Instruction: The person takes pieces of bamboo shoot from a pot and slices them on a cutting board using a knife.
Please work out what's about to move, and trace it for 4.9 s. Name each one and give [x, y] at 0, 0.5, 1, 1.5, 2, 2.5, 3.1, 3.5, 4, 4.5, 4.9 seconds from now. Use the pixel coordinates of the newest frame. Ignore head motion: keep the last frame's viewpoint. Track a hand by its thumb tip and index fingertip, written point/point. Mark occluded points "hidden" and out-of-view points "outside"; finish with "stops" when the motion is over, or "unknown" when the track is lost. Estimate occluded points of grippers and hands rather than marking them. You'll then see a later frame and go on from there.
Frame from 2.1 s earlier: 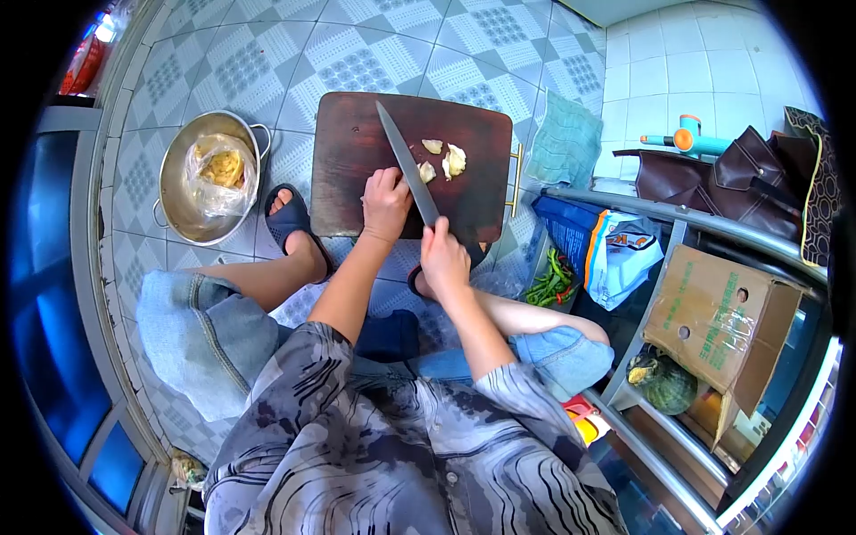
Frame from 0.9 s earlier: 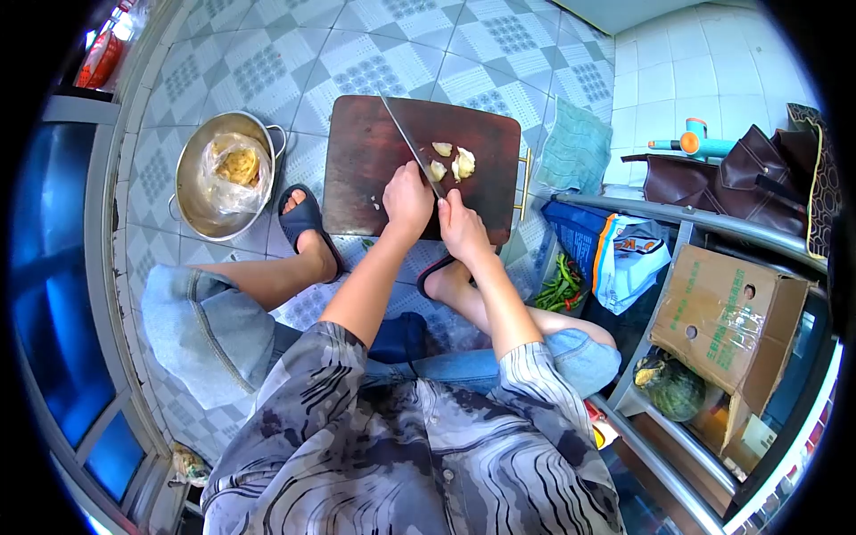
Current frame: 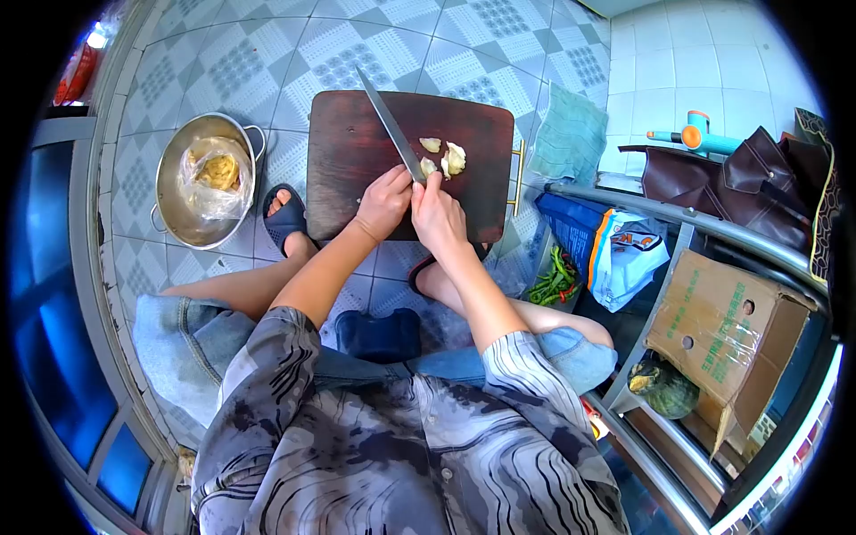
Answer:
large kitchen knife with black handle: [408, 155] [411, 156] [413, 157] [415, 153] [458, 155] [565, 193] [575, 190] [573, 189] [571, 189] [526, 177] [493, 160]
bunch of pale bamboo shoot slices: [448, 156] [448, 156] [448, 156] [448, 156] [448, 156] [457, 161] [455, 160] [469, 169] [457, 151] [248, 161] [222, 170]
left hand: [412, 193]/[420, 180] [412, 193]/[420, 180] [413, 194]/[422, 181] [412, 195]/[420, 181] [416, 173]/[411, 160] [456, 148]/[452, 147] [452, 155]/[452, 149] [472, 167]/[475, 163] [469, 165]/[461, 159] [238, 152]/[239, 152] [205, 168]/[214, 163]
right hand: [418, 190]/[433, 190] [419, 189]/[437, 191] [423, 194]/[440, 196] [422, 184]/[441, 183] [469, 193]/[471, 205] [578, 206]/[557, 217] [587, 197]/[561, 211] [584, 196]/[559, 209] [582, 196]/[557, 207] [543, 190]/[521, 206] [510, 177]/[495, 197]

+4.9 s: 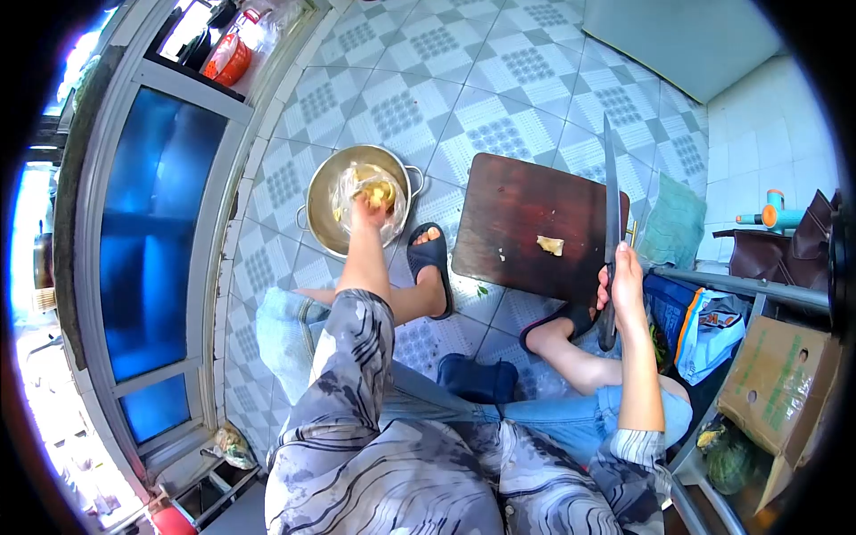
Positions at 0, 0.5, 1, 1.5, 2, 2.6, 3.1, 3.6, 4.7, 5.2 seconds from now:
large kitchen knife with black handle: [613, 227] [615, 236] [629, 251] [630, 250] [599, 258] [556, 254] [555, 252] [551, 235] [559, 235] [550, 214]
pale yellow bamboo shoot chunk: [550, 245] [550, 245] [552, 242] [573, 234] [542, 244] hidden hidden hidden hidden hidden
left hand: [362, 190]/[368, 189] [393, 203]/[383, 204] [553, 246]/[545, 242] [578, 232]/[579, 232] [543, 248]/[542, 238] [545, 255]/[552, 243] [550, 249]/[547, 237] [546, 237]/[541, 224] [548, 241]/[554, 228] [549, 238]/[556, 228]
right hand: [624, 242]/[611, 259] [626, 246]/[614, 262] [635, 267]/[622, 279] [634, 268]/[622, 284] [605, 276]/[604, 284] [565, 284]/[576, 285] [567, 282]/[576, 283] [555, 261]/[566, 263] [572, 254]/[578, 259] [556, 239]/[565, 241]

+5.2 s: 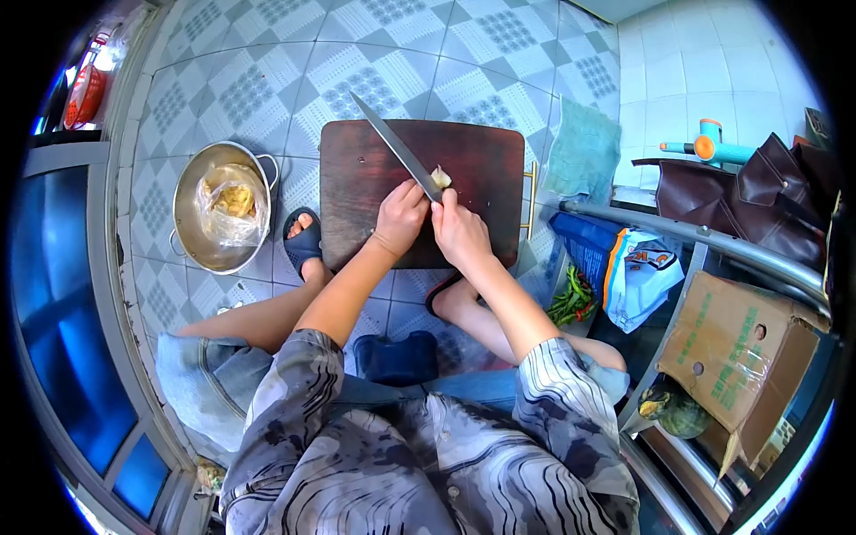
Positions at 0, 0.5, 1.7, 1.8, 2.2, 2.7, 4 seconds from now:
large kitchen knife with black handle: [423, 178] [428, 173] [451, 184] [451, 187] [452, 188] [461, 195] [466, 184]
left hand: [426, 206]/[432, 193] [431, 204]/[435, 192] [450, 189]/[438, 192] [452, 187]/[440, 192] [443, 184]/[436, 194] [452, 187]/[440, 197] [454, 190]/[443, 198]
right hand: [435, 206]/[448, 206] [438, 206]/[453, 207] [469, 212]/[475, 216] [468, 215]/[475, 219] [460, 218]/[473, 221] [471, 229]/[486, 230] [479, 214]/[491, 215]

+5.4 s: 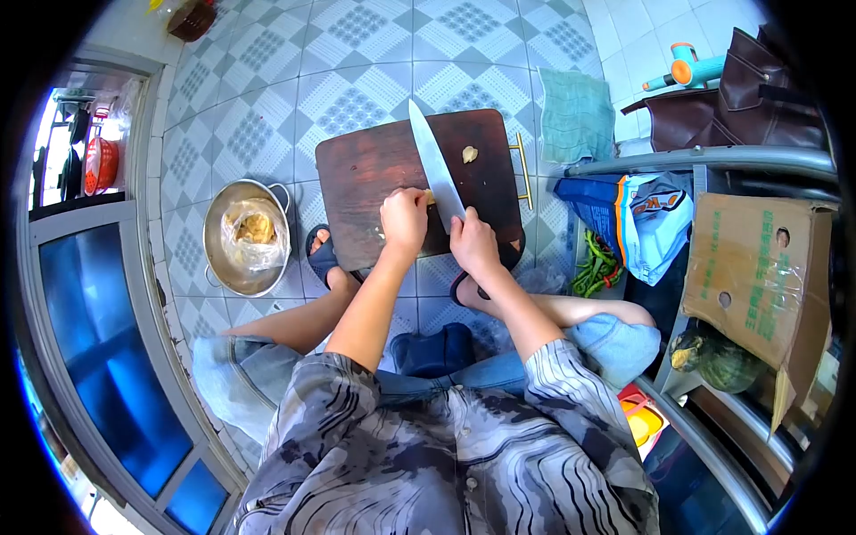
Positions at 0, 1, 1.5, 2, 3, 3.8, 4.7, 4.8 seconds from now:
large kitchen knife with black handle: [443, 187] [438, 181] [439, 186] [426, 163] [423, 161] [426, 175] stops
pale yellow bamboo shoot chunk: [428, 197] [422, 180] [421, 178] [412, 167] hidden hidden hidden hidden
left hand: [422, 195]/[420, 196] [418, 181]/[417, 184] [418, 181]/[419, 183] [409, 170]/[405, 173] [423, 185]/[413, 189] [409, 170]/[399, 182] stops
right hand: [453, 217]/[464, 222] [449, 206]/[463, 209] [448, 213]/[462, 218] [434, 186]/[446, 190] [433, 191]/[447, 194] [436, 206]/[448, 207] stops

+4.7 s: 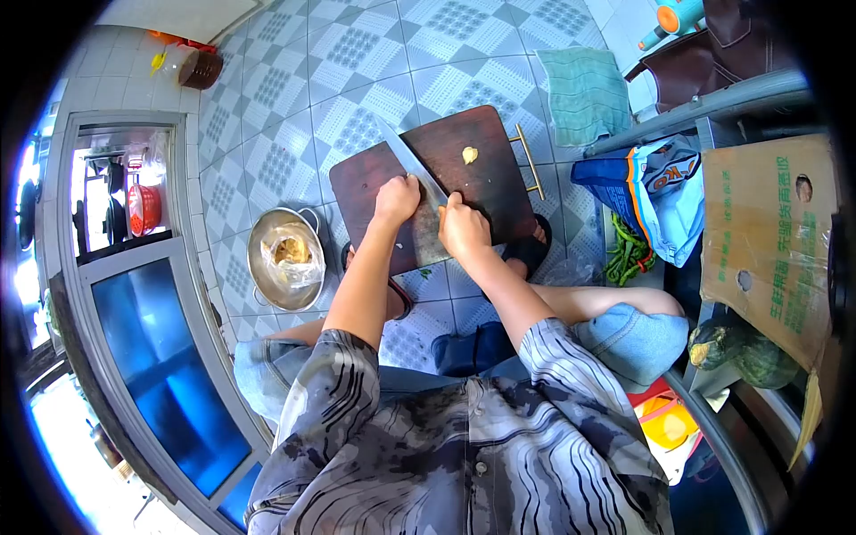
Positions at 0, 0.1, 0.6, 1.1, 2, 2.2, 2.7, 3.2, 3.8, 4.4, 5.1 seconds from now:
large kitchen knife with black handle: [427, 183] [428, 182] [418, 171] [418, 173] [432, 199] [446, 225] [445, 199] [449, 199] [451, 197] [435, 174] [435, 177]
left hand: [411, 179]/[406, 190] [412, 178]/[406, 188] [419, 188]/[411, 192] [420, 191]/[414, 195] [415, 185]/[410, 192] [409, 187]/[406, 194] [421, 186]/[414, 192] [421, 192]/[418, 186] [425, 192]/[421, 187] [422, 190]/[424, 194] [420, 185]/[422, 183]
right hand: [441, 209]/[455, 208] [440, 209]/[455, 208] [433, 202]/[445, 201] [436, 211]/[448, 208] [448, 233]/[461, 232] [466, 258]/[479, 257] [461, 223]/[473, 225] [463, 226]/[476, 229] [468, 222]/[482, 225] [447, 200]/[462, 202] [437, 211]/[455, 213]

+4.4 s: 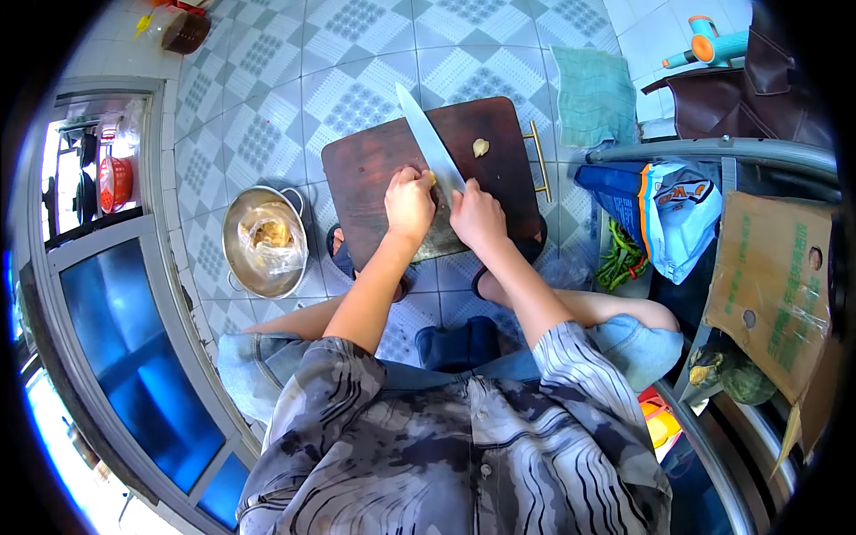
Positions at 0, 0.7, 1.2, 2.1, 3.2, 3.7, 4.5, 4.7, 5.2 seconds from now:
large kitchen knife with black handle: [443, 165] [442, 167] [439, 160] [432, 149] [427, 139] [432, 166] [493, 182] [527, 197] [506, 181]
pale yellow bamboo shoot chunk: [429, 178] [426, 170] [421, 163] [417, 156] hidden [423, 171] [423, 180] [428, 186] [318, 220]
left hand: [427, 180]/[428, 184] [425, 175]/[427, 173] [418, 166]/[417, 165] [414, 157]/[411, 160] [414, 159]/[414, 160] [416, 172]/[417, 174] [423, 186]/[413, 177] [420, 190]/[414, 184] [305, 223]/[300, 226]
right hand: [454, 194]/[469, 197] [442, 204]/[460, 208] [439, 193]/[459, 195] [437, 181]/[457, 180] [425, 164]/[445, 164] [433, 199]/[453, 199] [501, 212]/[521, 211] [528, 223]/[537, 216] [507, 198]/[511, 207]

